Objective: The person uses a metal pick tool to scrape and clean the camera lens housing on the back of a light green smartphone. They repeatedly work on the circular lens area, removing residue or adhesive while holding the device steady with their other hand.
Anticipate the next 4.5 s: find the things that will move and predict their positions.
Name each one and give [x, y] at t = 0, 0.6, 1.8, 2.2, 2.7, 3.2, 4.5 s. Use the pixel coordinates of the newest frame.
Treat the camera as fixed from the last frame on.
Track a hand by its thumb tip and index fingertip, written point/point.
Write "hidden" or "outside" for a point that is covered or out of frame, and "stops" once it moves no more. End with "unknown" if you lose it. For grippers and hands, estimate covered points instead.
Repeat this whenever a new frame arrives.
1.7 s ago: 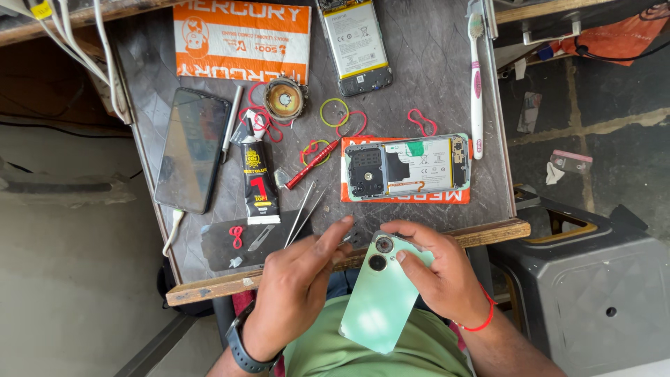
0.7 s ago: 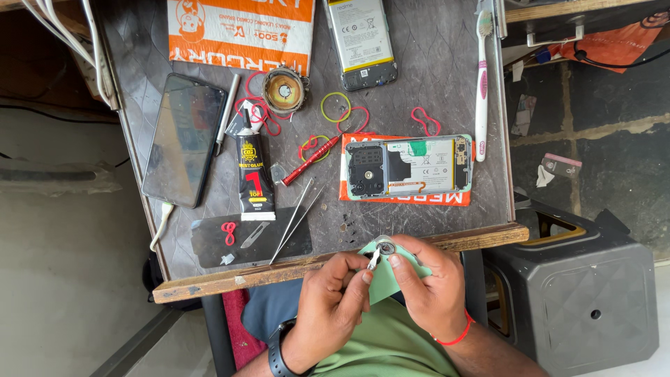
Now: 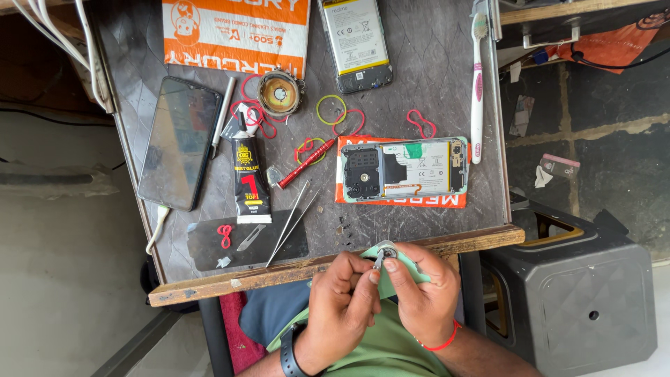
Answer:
left hand: [376, 273]/[375, 277] [376, 272]/[375, 277] [376, 274]/[365, 273] [378, 274]/[367, 272] [373, 270]/[360, 272] stops

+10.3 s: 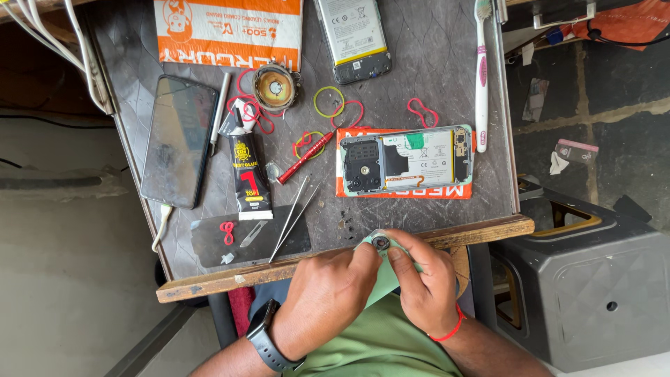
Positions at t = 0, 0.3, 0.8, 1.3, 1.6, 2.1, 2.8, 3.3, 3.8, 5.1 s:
left hand: [372, 268]/[362, 267] [377, 264]/[359, 264] [367, 259]/[347, 262] [371, 263]/[350, 265] [375, 267]/[355, 268] [373, 260]/[353, 264] [370, 263]/[350, 267] [372, 263]/[352, 267] [373, 258]/[354, 262] [367, 257]/[350, 261]

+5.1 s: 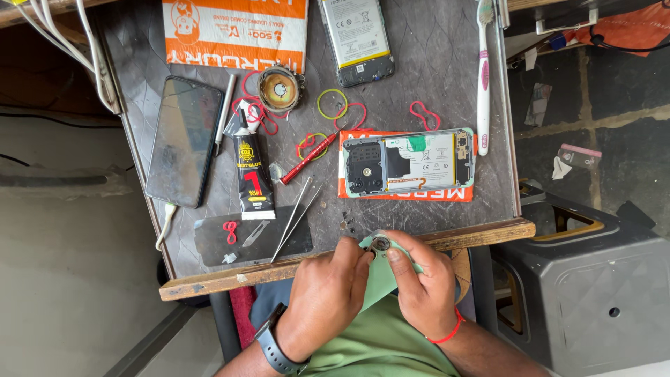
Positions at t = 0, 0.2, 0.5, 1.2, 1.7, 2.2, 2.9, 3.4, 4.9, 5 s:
light green smartphone back cover: [380, 273] [379, 271] [379, 276] [391, 281] [416, 255] stops
left hand: [369, 257]/[353, 261] [372, 256]/[355, 259] [375, 266]/[356, 263] [370, 261]/[355, 245] [347, 261]/[345, 235] [344, 255]/[349, 231] [343, 257]/[353, 234] [342, 258]/[354, 232] [344, 258]/[356, 232] [343, 253]/[353, 230]
right hand: [392, 250]/[385, 233] [389, 249]/[384, 231] [391, 249]/[382, 235] [389, 263]/[375, 237] [388, 233]/[375, 220] [387, 233]/[371, 224] [385, 232]/[369, 221] [386, 232]/[371, 225] [385, 229]/[370, 217] [386, 230]/[370, 216]

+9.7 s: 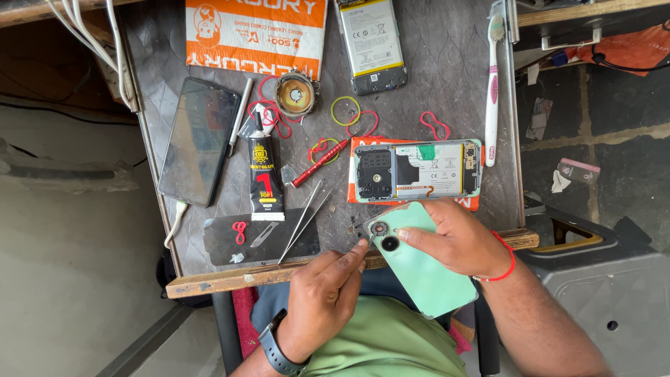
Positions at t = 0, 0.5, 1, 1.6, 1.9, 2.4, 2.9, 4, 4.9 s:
metal pick tool with blade tip: hidden hidden [364, 245] [361, 244] [364, 244] [368, 251] [358, 263] hidden hidden
left hand: [360, 267]/[364, 242] [364, 267]/[373, 244] [360, 256]/[364, 233] [357, 255]/[362, 233] [361, 257]/[366, 235] [363, 262]/[370, 241] [366, 275]/[368, 241] [334, 260]/[334, 251] [319, 255]/[343, 222]
right hand: [401, 234]/[383, 222] [400, 235]/[383, 222] [398, 234]/[382, 221] [396, 234]/[381, 220] [397, 235]/[381, 222] [399, 237]/[383, 222] [399, 236]/[380, 221] [415, 229]/[398, 224] [412, 227]/[394, 220]

